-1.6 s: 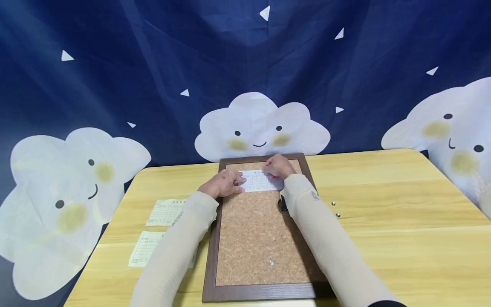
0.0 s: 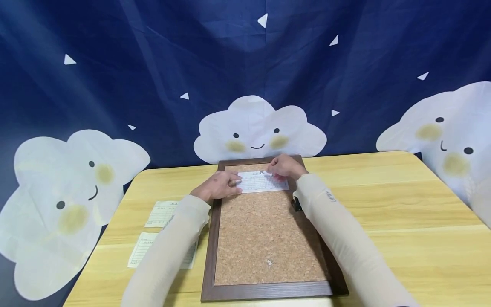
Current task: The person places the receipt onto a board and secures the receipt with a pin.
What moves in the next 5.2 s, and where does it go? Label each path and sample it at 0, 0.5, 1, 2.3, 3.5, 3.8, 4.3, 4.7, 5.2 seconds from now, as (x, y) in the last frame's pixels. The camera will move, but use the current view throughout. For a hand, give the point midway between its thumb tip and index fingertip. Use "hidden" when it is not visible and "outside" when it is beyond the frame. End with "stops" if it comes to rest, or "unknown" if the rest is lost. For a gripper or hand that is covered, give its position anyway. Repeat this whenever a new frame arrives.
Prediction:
left hand: (241, 185) (240, 184) (242, 184) (229, 189) (220, 191) (215, 192) (209, 194) (195, 197) (179, 199)
right hand: (267, 173) (269, 175) (267, 178) (288, 188) (304, 203) (311, 211) (316, 217) stops

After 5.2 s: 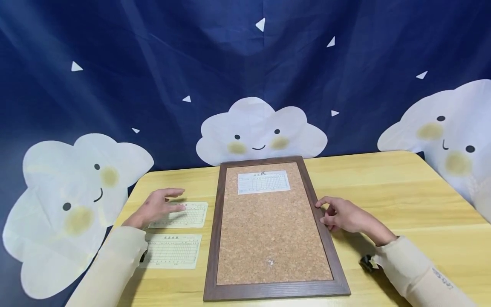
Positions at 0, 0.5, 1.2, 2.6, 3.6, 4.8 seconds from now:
pale yellow receipt: (178, 215) (178, 215) (178, 215) (175, 213) (177, 213) (183, 204)
left hand: (182, 200) (173, 200) (163, 209) (156, 208) (159, 206) (161, 198)

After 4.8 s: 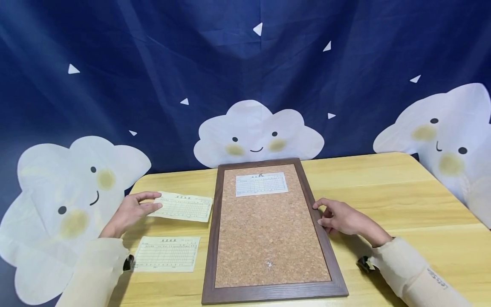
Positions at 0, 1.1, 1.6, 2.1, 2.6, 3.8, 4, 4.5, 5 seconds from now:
pale yellow receipt: (181, 206) (192, 206) (199, 204) (204, 202) (210, 199) (230, 199) (232, 200) (240, 198) (247, 198)
left hand: (159, 200) (169, 198) (176, 196) (181, 194) (187, 192) (206, 192) (208, 192) (216, 191) (221, 190)
right hand: (316, 218) (315, 218) (315, 217) (312, 213) (305, 207) (289, 203) (288, 203) (283, 203) (279, 206)

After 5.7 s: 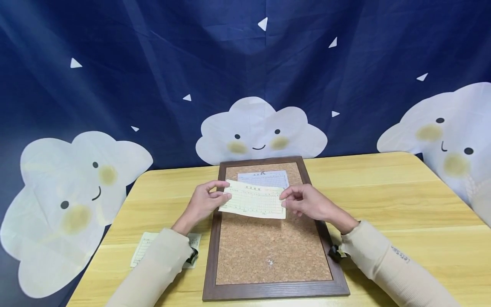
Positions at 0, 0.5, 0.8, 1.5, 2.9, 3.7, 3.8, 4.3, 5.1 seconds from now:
pale yellow receipt: (254, 200) (261, 203) (262, 203) (264, 206) stops
left hand: (228, 191) (233, 197) (235, 200) (238, 204) stops

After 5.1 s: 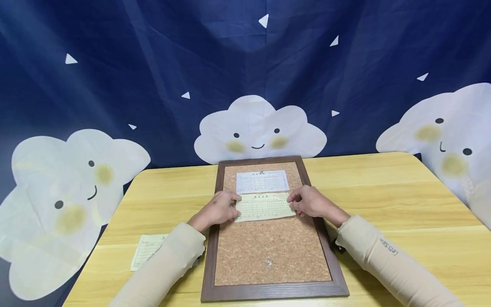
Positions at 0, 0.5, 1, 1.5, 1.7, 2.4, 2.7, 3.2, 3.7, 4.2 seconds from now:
right hand: (289, 206) (289, 206) (286, 207) (286, 207) (286, 207) (288, 207) (290, 205) (299, 201) (309, 202) (315, 202)

